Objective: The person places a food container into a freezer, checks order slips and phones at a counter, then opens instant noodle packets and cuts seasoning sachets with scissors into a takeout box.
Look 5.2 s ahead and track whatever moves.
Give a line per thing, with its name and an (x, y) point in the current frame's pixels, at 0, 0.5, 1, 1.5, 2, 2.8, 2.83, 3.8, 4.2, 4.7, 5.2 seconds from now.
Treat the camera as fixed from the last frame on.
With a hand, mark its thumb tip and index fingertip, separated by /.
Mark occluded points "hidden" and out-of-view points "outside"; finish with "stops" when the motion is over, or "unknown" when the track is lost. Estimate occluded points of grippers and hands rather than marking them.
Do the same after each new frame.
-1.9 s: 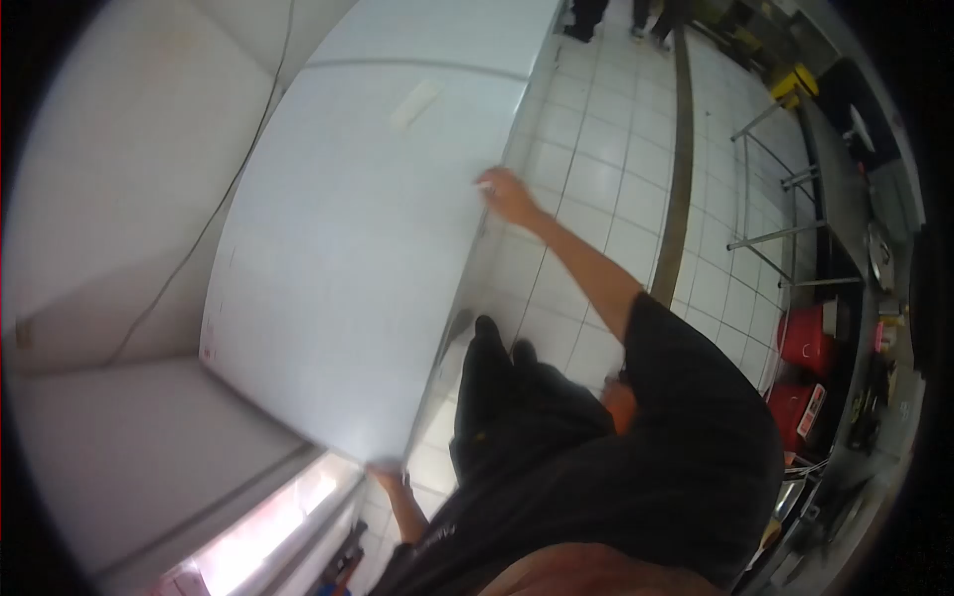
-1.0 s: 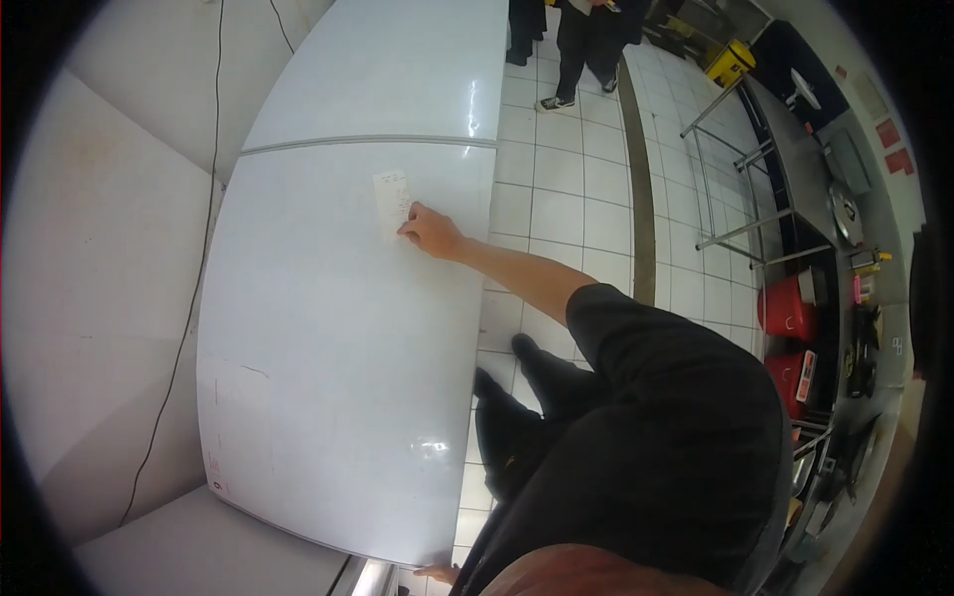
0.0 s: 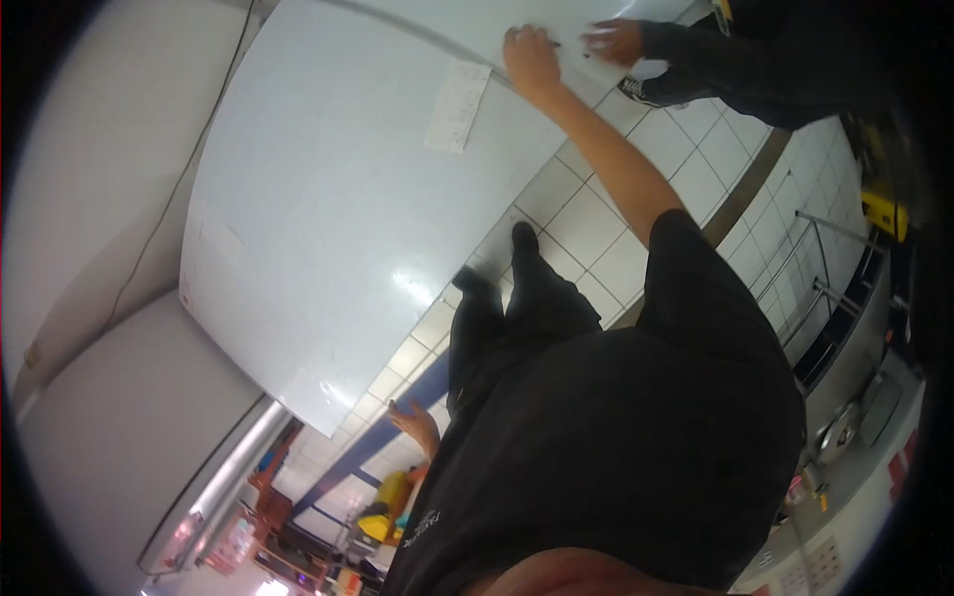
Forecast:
white paper order slip: (456, 106) (461, 121) (540, 162) (504, 198) (513, 158) (383, 197) (401, 215) (467, 449) (472, 530) (454, 544) (457, 564)
black pen: (543, 40) (542, 133) (536, 235) (507, 244) (557, 252) hidden hidden (464, 508) (408, 549) (384, 562) (369, 581)
white chest freezer lid: (350, 209) (350, 209) (350, 209) (337, 206) (347, 205) (139, 151) (134, 153) (136, 291) (145, 336) stops
left hand: (412, 399)/(390, 400) (442, 422)/(430, 426) (351, 396)/(373, 384) (343, 385)/(343, 362) (323, 420)/(307, 419) (67, 396)/(58, 402) (62, 391)/(54, 397) (482, 472)/(497, 454) (470, 550)/(477, 542) (449, 559)/(454, 555) (457, 580)/(456, 574)
right hand: (517, 53)/(514, 38) (460, 83)/(450, 73) (522, 174)/(530, 177) (499, 193)/(501, 191) (510, 183)/(516, 156) (379, 232)/(381, 191) (396, 250)/(399, 213) (460, 480)/(471, 469) (420, 543)/(429, 537) (390, 543)/(395, 541) (366, 559)/(371, 554)

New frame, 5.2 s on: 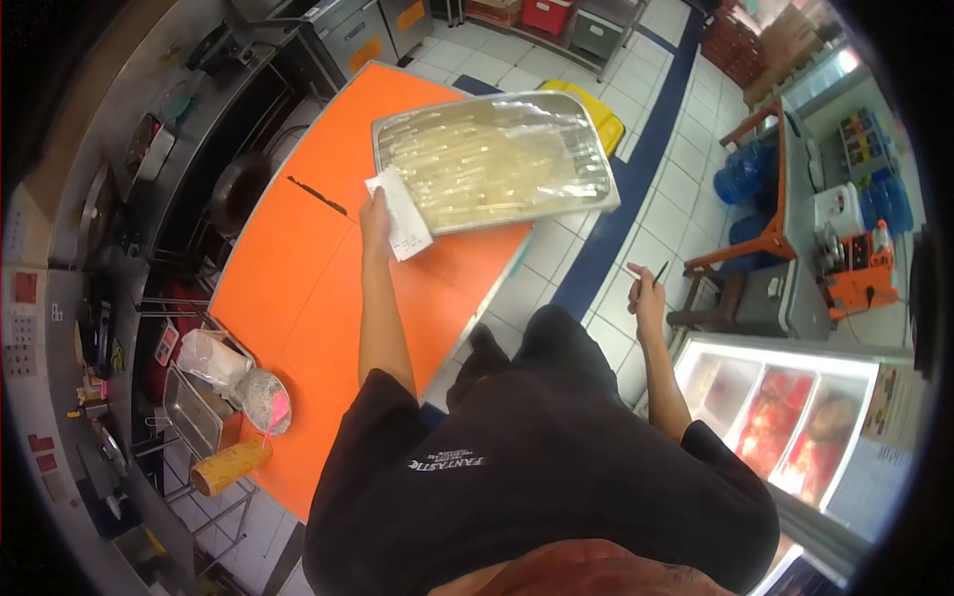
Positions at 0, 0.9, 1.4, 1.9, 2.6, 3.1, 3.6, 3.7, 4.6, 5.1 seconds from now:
white paper order slip: (400, 213) (471, 363) (526, 564) outside outside (576, 584) (564, 580) (563, 587) outside outside
black pen: (657, 277) (509, 363) (415, 408) (366, 583) outside hidden hidden hidden hidden hidden
plastic-wrapped metal tray of yellow food: (493, 161) (485, 255) (479, 515) outside outside outside outside stops
left hand: (375, 191)/(390, 193) (439, 376)/(443, 369) (518, 585)/(516, 570) outside outside (589, 591)/(586, 582) (580, 585)/(578, 578) (577, 592)/(574, 583) unknown
right hand: (646, 268)/(629, 266) (540, 133)/(541, 137) (416, 416)/(433, 408) (371, 585)/(380, 578) outside outside outside outside outside outside/(386, 593)

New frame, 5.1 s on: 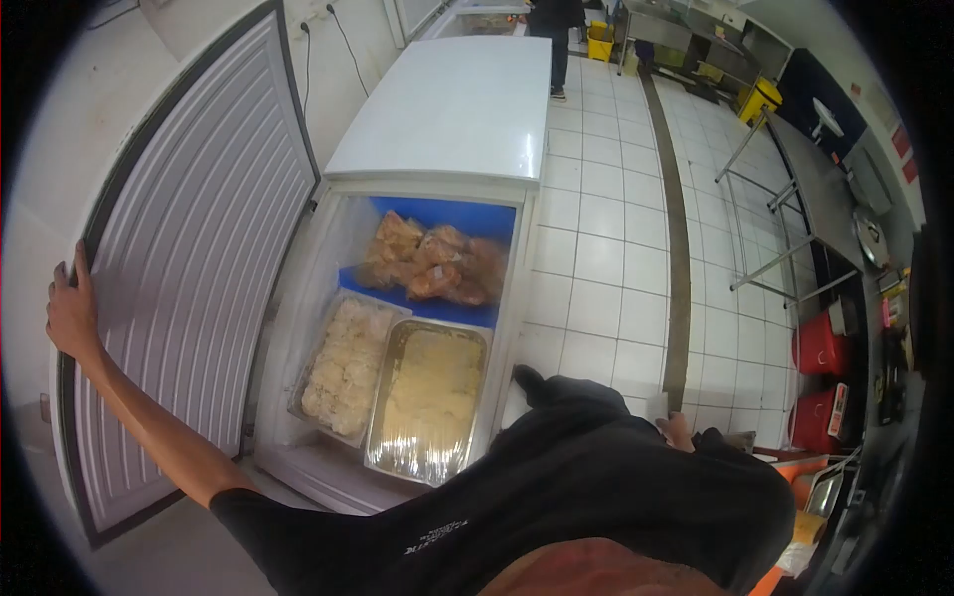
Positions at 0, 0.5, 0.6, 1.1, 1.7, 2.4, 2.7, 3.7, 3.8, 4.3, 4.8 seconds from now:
white paper order slip: (657, 410) (648, 405) (644, 414) (717, 456) (745, 372) (767, 370) (775, 369) (793, 228) (795, 231) (789, 251) (793, 277)
black pen: hidden hidden hidden hidden hidden hidden hidden hidden hidden (787, 234) (795, 253)
white chest freezer lid: (186, 283) (299, 285) (335, 319) (396, 351) (403, 335) stops
left hand: (79, 258)/(57, 266) (307, 411)/(262, 384) (383, 440)/(344, 412) (515, 436)/(502, 417) (629, 371)/(627, 356) (906, 221)/(907, 223) (895, 206)/(896, 203) (889, 209)/(891, 188) (869, 211)/(867, 192) (784, 239)/(773, 232) (795, 281)/(778, 255)
right hand: (661, 418)/(663, 422) (649, 408)/(656, 405) (648, 416)/(658, 413) (720, 461)/(722, 458) (747, 365)/(745, 360) (757, 399)/(761, 400) (780, 351)/(781, 351) (796, 224)/(784, 226) (796, 223)/(784, 224) (791, 246)/(780, 248) (796, 257)/(789, 267)

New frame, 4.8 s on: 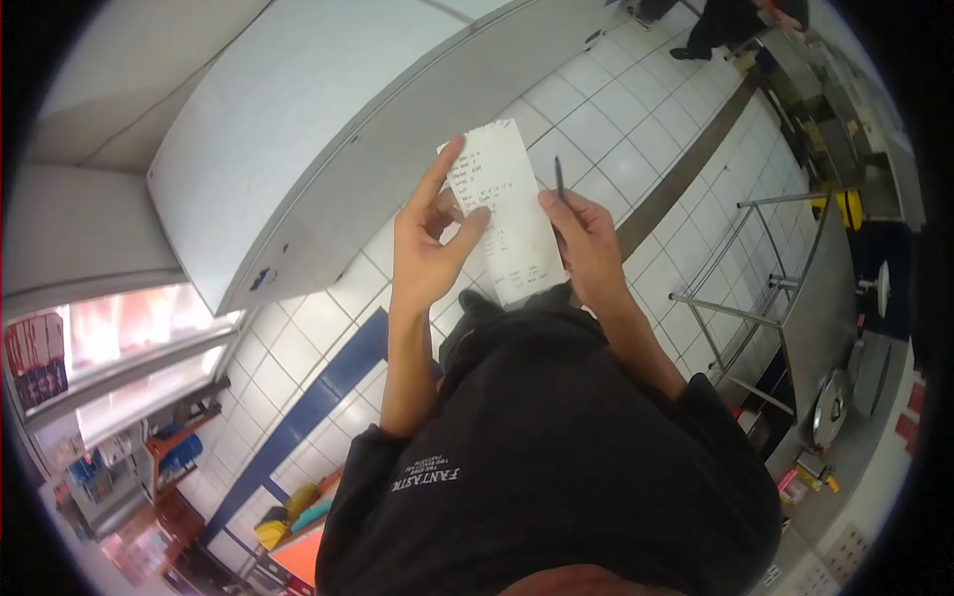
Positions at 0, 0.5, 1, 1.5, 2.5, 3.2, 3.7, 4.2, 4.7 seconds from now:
white paper order slip: (502, 212) (302, 258) (228, 292) (208, 306) (374, 253) (449, 138) (453, 52) (476, 27) (477, 124)
black pen: (560, 191) (446, 229) (271, 222) (224, 296) (387, 284) (474, 166) (451, 76) (457, 89) hidden
left hand: (487, 212)/(460, 144) (299, 274)/(264, 232) (223, 305)/(200, 290) (202, 316)/(184, 290) (76, 346)/(79, 345) (410, 89)/(417, 49) (471, 27)/(497, 48) outside/(513, 9) (511, 102)/(535, 134)
right hand: (548, 195)/(527, 201) (436, 216)/(430, 205) (249, 227)/(257, 250) (206, 311)/(212, 304) (376, 266)/(365, 275) (454, 141)/(448, 143) (439, 49)/(438, 62) (449, 69)/(439, 80) (450, 153)/(440, 152)

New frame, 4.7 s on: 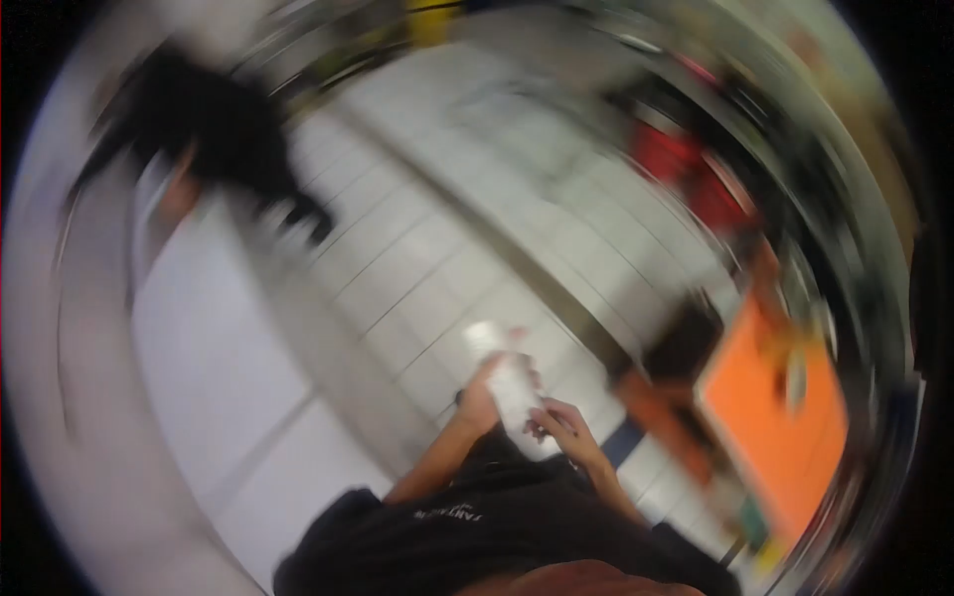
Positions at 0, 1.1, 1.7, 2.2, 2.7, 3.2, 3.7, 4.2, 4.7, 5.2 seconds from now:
white paper order slip: (508, 387) (775, 566) outside hidden hidden hidden hidden hidden hidden hidden
left hand: (499, 354)/(521, 333) (789, 558)/(783, 564) outside unknown
right hand: (535, 413)/(528, 423) outside outside unknown

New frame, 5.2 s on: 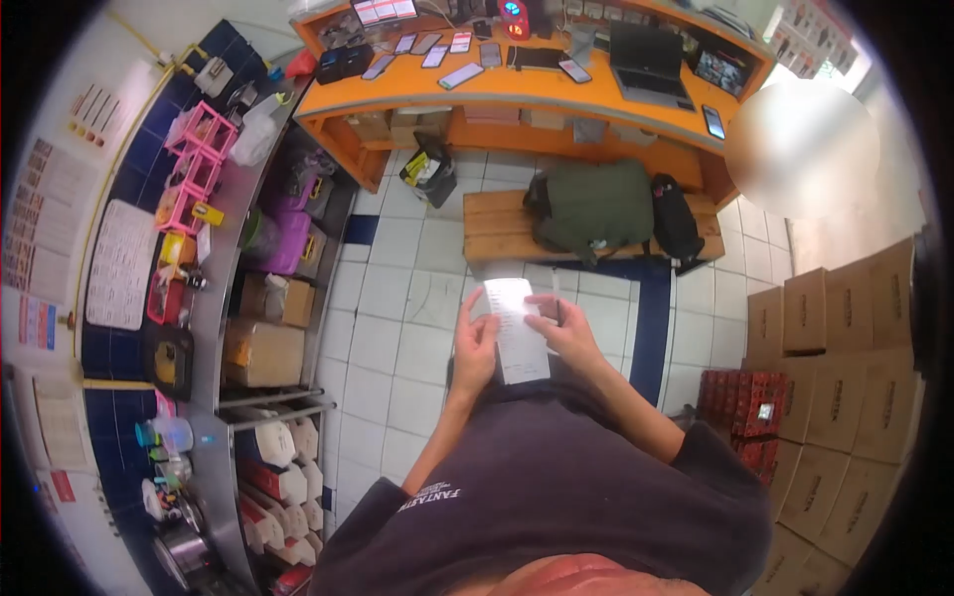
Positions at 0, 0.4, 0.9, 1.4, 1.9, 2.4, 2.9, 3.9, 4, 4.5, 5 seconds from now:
white paper order slip: (517, 329) (484, 43) outside outside outside outside stops
black pen: (558, 305) (499, 5) outside outside outside outside outside outside outside outside hidden
left hand: (497, 319)/(481, 290) (392, 190)/(385, 180) (344, 236)/(344, 237) (347, 192)/(351, 191) outside outside outside outside outside outside (388, 184)/(388, 177)
right hand: (529, 320)/(527, 303) (480, 18)/(479, 13) outside outside outside outside outside outside outside outside outside

